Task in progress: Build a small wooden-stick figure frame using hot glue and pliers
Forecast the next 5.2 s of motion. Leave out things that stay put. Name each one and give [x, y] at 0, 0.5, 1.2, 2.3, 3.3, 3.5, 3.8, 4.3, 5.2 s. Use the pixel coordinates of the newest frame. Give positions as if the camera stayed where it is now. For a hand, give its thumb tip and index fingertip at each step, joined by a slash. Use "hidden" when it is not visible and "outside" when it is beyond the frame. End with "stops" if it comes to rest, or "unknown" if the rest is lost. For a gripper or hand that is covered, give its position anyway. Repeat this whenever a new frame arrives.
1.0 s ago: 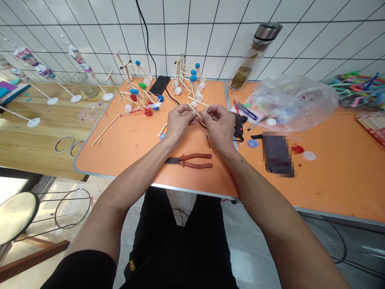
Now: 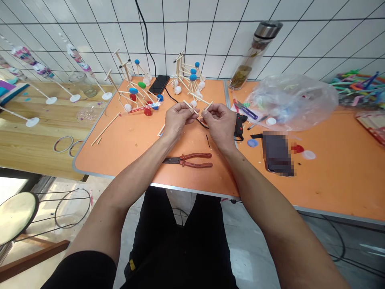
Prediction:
short wooden stick: [191, 108] [181, 103] [177, 102] stops
L-shaped wooden stick piece: [207, 109] [209, 109] [197, 130] stops
black hot glue gun: [239, 121] [239, 121] [239, 121] [237, 117] [237, 91] [229, 92] [216, 92] [211, 91] [211, 92]
left hand: [197, 108]/[192, 109] [185, 95]/[180, 104] [180, 96]/[174, 101] [179, 98]/[176, 102] [177, 100]/[176, 101] [177, 100]/[177, 100] [175, 99]/[174, 98] [176, 100]/[178, 94] [176, 100]/[178, 93]
right hand: [200, 109]/[206, 113] [204, 111]/[208, 113] [206, 136]/[204, 137] [232, 126]/[243, 114] [224, 98]/[234, 104] [227, 87]/[228, 105] [215, 97]/[214, 108] [212, 100]/[214, 107] [211, 99]/[214, 107]

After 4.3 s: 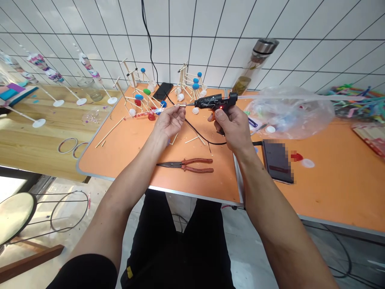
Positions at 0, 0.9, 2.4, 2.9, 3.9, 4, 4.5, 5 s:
black hot glue gun: [216, 103] [216, 103] [217, 103] [217, 103] [219, 103] [219, 103] [238, 99] [236, 117]
right hand: [214, 108]/[215, 114] [214, 108]/[216, 115] [216, 109]/[216, 118] [216, 109]/[215, 118] [216, 107]/[215, 116] [216, 107]/[215, 115] [229, 103]/[234, 107] [230, 123]/[227, 125]

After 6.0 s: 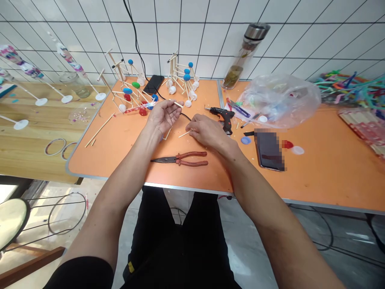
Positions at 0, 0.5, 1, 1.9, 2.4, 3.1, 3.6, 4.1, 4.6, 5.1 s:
short wooden stick: [177, 104] [178, 103] [183, 106] [183, 104] [182, 103] [186, 102] [189, 104] stops
L-shaped wooden stick piece: [187, 132] [189, 125] [197, 110] [198, 108] [203, 105] stops
left hand: [174, 102]/[176, 100] [174, 101]/[176, 100] [180, 101]/[182, 101] [179, 98]/[178, 98] [178, 95]/[176, 96] [188, 94]/[183, 99] [190, 95]/[186, 96] [190, 96]/[186, 99] stops
right hand: [193, 130]/[188, 132] [193, 124]/[190, 126] [202, 113]/[200, 113] [192, 108]/[197, 116] [195, 106]/[201, 112] [198, 100]/[203, 108] stops

